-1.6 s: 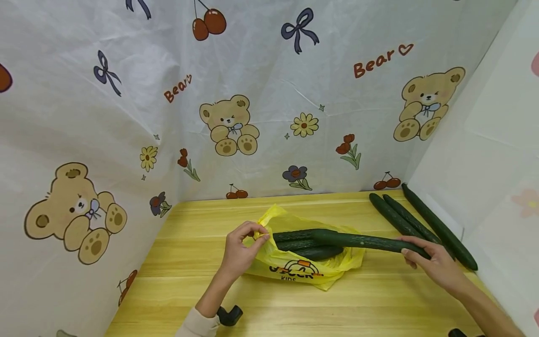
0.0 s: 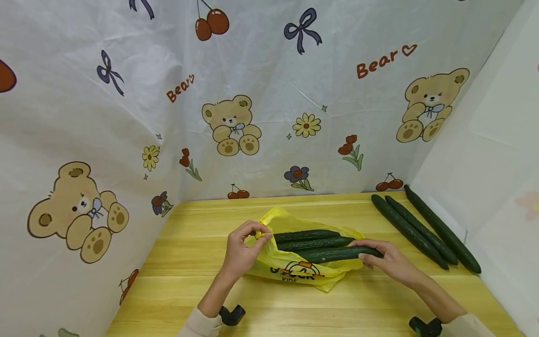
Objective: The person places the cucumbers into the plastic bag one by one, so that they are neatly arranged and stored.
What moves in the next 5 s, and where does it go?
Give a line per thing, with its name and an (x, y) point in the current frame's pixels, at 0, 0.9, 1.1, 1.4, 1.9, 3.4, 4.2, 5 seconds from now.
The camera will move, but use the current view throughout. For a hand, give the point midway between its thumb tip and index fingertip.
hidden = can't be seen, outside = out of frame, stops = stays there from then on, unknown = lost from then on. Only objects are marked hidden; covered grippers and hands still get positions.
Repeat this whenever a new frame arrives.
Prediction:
long slender green cucumber: (328, 255) (313, 256) (308, 255) (306, 255) (306, 254) (330, 266) stops
right hand: (360, 251) (337, 251) (332, 252) (326, 252) (324, 252) (348, 248) (412, 239) (430, 246)

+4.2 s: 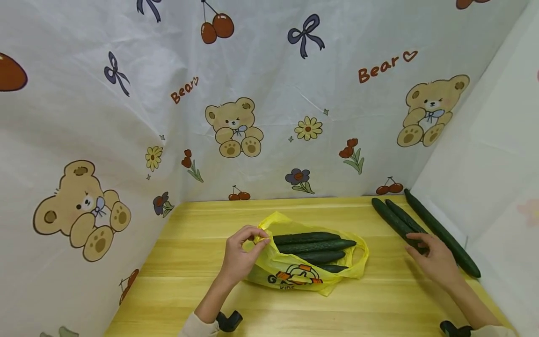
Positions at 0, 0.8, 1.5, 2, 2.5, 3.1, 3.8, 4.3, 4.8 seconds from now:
right hand: (412, 243) (430, 250) (428, 250) (427, 247) (430, 240) (431, 237) (436, 235) stops

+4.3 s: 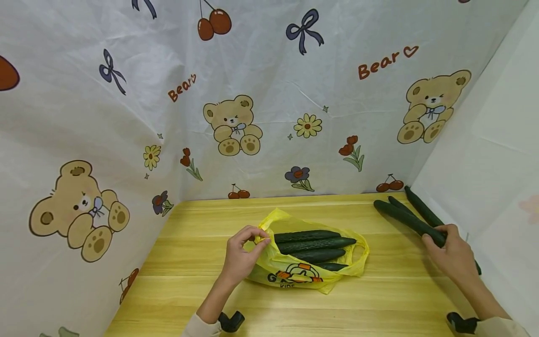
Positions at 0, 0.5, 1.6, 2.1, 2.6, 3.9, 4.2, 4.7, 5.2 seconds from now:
thick dark green cucumber: (411, 222) (412, 222) (410, 227) (408, 231) (405, 233) (382, 242) (368, 244) (339, 242) (317, 239)
right hand: (438, 234) (440, 234) (440, 239) (437, 242) (435, 244) (413, 251) (401, 252) (374, 248) (354, 244)

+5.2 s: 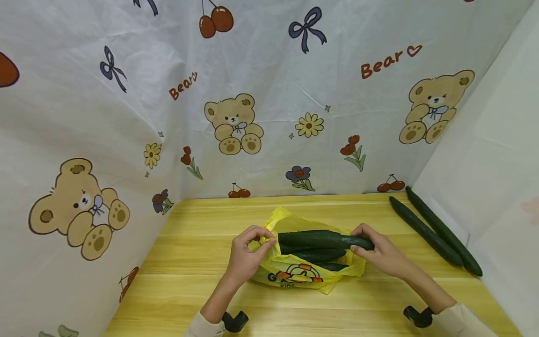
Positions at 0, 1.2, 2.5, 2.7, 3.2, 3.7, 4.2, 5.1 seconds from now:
thick dark green cucumber: (318, 240) (294, 235) (300, 237) stops
right hand: (355, 245) (313, 236) (331, 233) (340, 232) (385, 235) (441, 241) (447, 248) (449, 240)

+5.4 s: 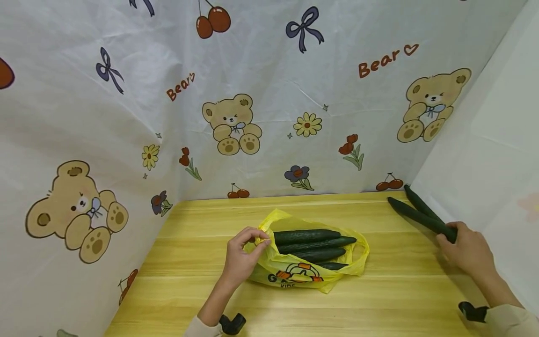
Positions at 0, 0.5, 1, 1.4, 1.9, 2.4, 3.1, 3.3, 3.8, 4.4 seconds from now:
tapered dark green cucumber: (424, 219) (423, 218) (423, 217) (423, 218) (422, 221) (418, 225) (412, 229) (409, 231) (404, 235) (394, 240)
right hand: (451, 231) (451, 229) (450, 228) (450, 229) (449, 232) (445, 234) (439, 237) (438, 239) (434, 242) (424, 243)

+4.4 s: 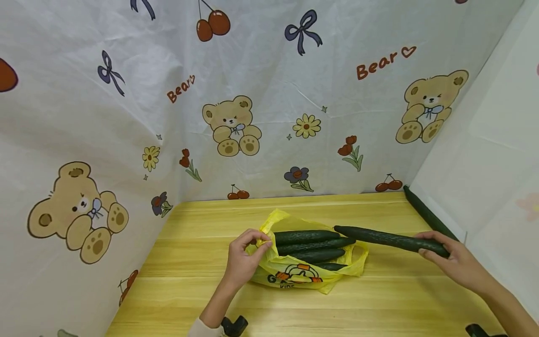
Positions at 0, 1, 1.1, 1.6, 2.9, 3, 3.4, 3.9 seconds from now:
tapered dark green cucumber: (392, 241) (351, 248) (346, 246) (318, 246) (294, 244) (295, 246) stops
right hand: (423, 243) (381, 248) (376, 247) (350, 244) (313, 239) (315, 237) (318, 238) (340, 237)

